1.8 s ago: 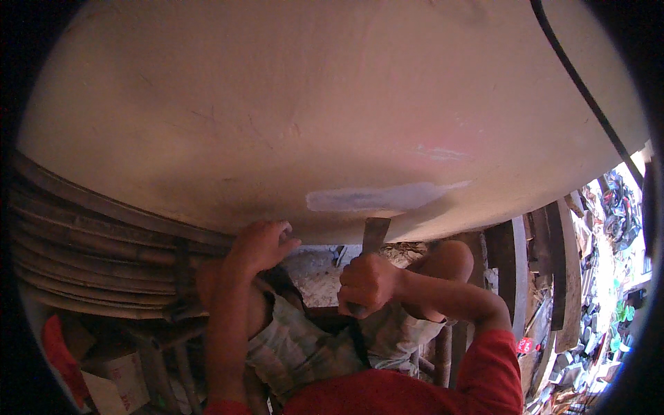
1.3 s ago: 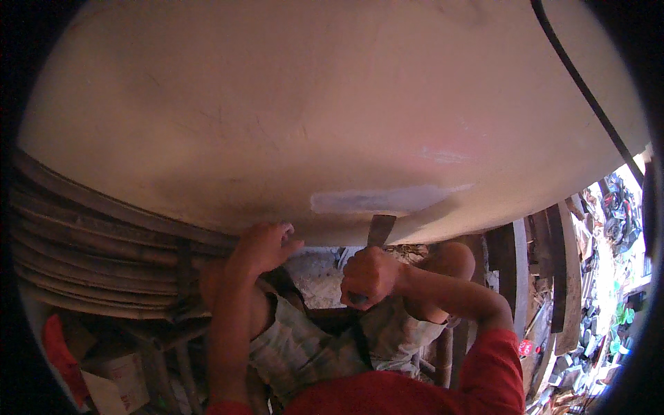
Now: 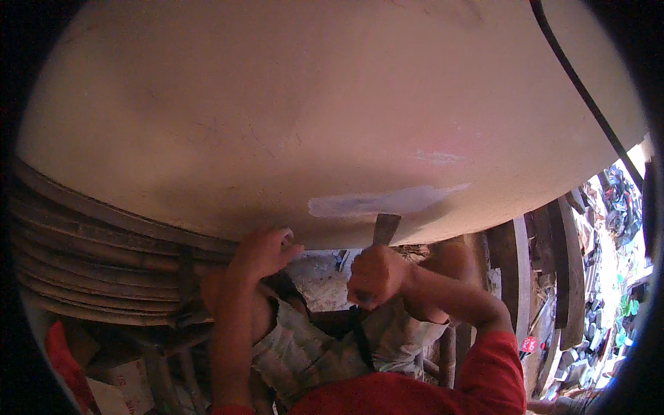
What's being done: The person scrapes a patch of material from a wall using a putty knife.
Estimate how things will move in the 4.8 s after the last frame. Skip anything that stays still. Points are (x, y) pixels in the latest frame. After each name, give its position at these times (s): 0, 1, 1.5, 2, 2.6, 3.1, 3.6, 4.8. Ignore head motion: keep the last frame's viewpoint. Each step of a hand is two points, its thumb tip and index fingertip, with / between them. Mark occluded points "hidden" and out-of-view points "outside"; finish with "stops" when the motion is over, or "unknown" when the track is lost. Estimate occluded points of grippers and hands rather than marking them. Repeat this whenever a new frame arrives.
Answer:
putty knife with black and green handle: (379, 250) (366, 253) (376, 245) (370, 246) (376, 257) (375, 255) (378, 241) (358, 265)
left hand: (300, 249)/(288, 237) (300, 249)/(289, 239) (302, 250)/(290, 239) (303, 248)/(290, 236) (303, 246)/(290, 235) (304, 247)/(291, 235) (305, 247)/(292, 237) (334, 252)/(332, 243)
right hand: (354, 291)/(362, 290) (349, 295)/(356, 291) (358, 292)/(362, 284) (345, 288)/(355, 286) (361, 298)/(371, 295) (363, 292)/(376, 287) (360, 280)/(370, 275) (350, 286)/(363, 277)

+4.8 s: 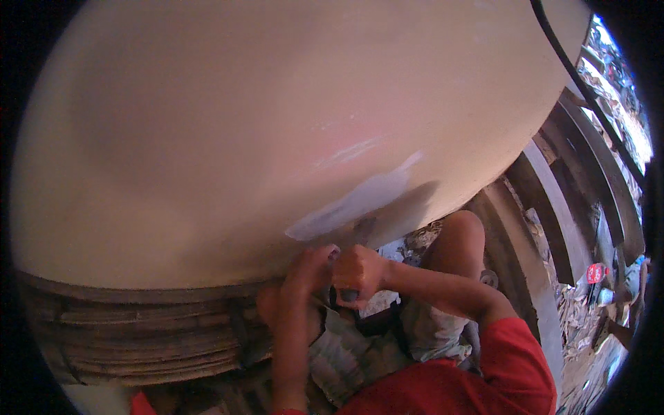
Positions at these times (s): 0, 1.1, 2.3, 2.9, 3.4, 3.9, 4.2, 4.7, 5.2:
putty knife with black and green handle: (347, 272) (378, 263) (382, 249) (378, 244) (372, 247) (371, 247) (383, 243) (377, 237) (370, 238)
left hand: (340, 263)/(337, 255) (382, 246)/(379, 238) (354, 220)/(344, 228) (359, 223)/(349, 230) (377, 235)/(366, 234) (372, 236)/(369, 233) (368, 236)/(363, 237) (360, 231)/(359, 236) (354, 227)/(353, 235)
right hand: (346, 294)/(355, 282) (366, 286)/(370, 281) (387, 276)/(390, 264) (379, 273)/(385, 257) (367, 271)/(379, 250) (368, 271)/(378, 251) (364, 270)/(377, 250) (364, 257)/(386, 241) (358, 261)/(378, 244)

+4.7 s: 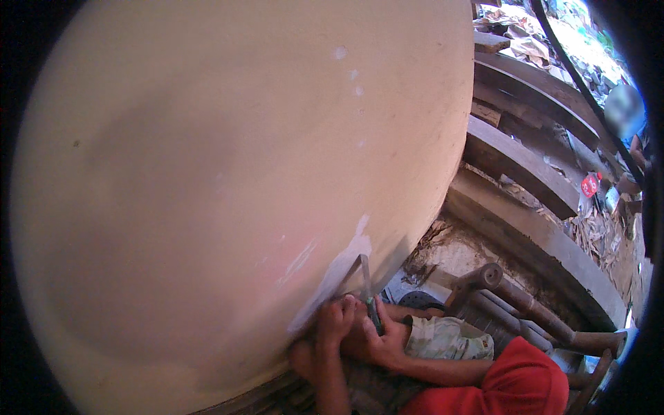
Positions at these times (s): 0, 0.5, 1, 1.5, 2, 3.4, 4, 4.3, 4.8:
putty knife with black and green handle: (370, 297) (365, 300) (361, 301) (393, 314) (401, 331) (377, 305) (371, 289) (384, 281) (378, 280)
left hand: (353, 298)/(355, 300) (346, 296)/(350, 301) (341, 289)/(348, 293) (346, 298)/(351, 304) (349, 299)/(350, 307) (387, 277)/(389, 282) (379, 272)/(382, 277) (388, 277)/(385, 292) (394, 283)/(382, 290)
right hand: (367, 320)/(380, 296) (363, 326)/(374, 301) (362, 323)/(373, 300) (399, 343)/(405, 310) (420, 363)/(431, 339) (387, 310)/(383, 334) (374, 296)/(372, 307) (383, 287)/(384, 291) (383, 286)/(383, 286)

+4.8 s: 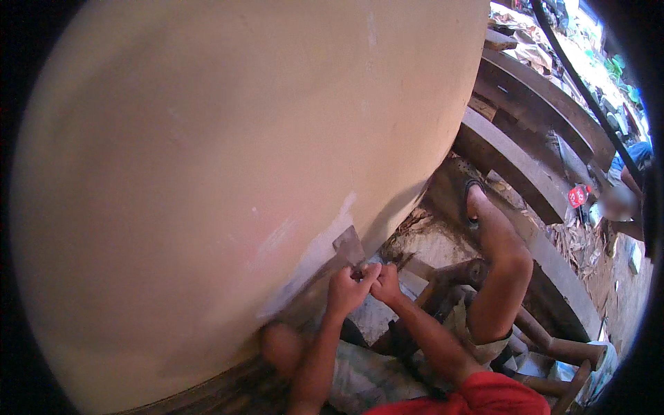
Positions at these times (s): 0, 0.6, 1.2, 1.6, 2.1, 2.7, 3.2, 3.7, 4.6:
putty knife with black and green handle: (360, 266) (361, 263) (362, 255) (368, 263) (367, 262) (359, 270) (357, 265) (351, 261) (347, 275)
left hand: (378, 269)/(364, 276) (383, 275)/(363, 279) (372, 272)/(357, 270) (370, 273)/(353, 268) (371, 271)/(360, 269) (353, 262)/(352, 270) (349, 262)/(356, 268) (326, 258)/(343, 268) (318, 259)/(338, 271)
right hand: (364, 271)/(363, 272) (365, 265)/(368, 273) (367, 261)/(369, 266) (372, 266)/(379, 279) (370, 267)/(374, 278) (362, 274)/(364, 293) (360, 270)/(360, 274) (354, 270)/(353, 280) (355, 274)/(354, 298)

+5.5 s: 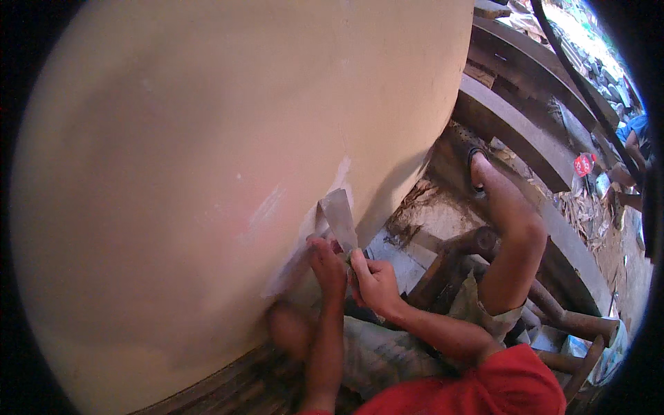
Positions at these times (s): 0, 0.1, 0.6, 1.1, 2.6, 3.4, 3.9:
putty knife with black and green handle: (350, 250) (344, 262) (337, 269) (334, 263) (430, 272) (419, 221) (428, 224)
left hand: (315, 236)/(341, 237) (312, 236)/(342, 237) (311, 235)/(345, 234) (309, 233)/(345, 236) (386, 224)/(364, 208) (405, 233)/(388, 217) (387, 236)/(374, 227)
right hand: (354, 254)/(354, 284) (353, 256)/(351, 286) (346, 262)/(342, 296) (344, 258)/(335, 294) (429, 300)/(425, 284) (413, 236)/(411, 227) (429, 221)/(431, 219)

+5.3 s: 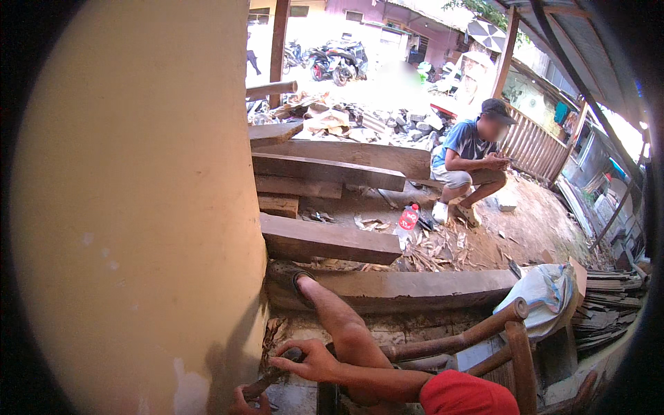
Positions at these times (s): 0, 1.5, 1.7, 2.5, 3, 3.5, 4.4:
putty knife with black and green handle: (270, 378) (269, 399) (258, 398) (257, 391) (254, 410) (232, 412) outside
left hand: (266, 395)/(248, 390) (268, 404)/(236, 392) (260, 402)/(225, 390) (258, 399)/(224, 383) (261, 409)/(248, 399) outside/(233, 410) outside/(203, 414)
right hand: (277, 362)/(280, 358) (285, 410)/(287, 397) (271, 405)/(274, 393) (272, 395)/(281, 382) outside/(268, 412) outside/(274, 400) outside/(280, 402)

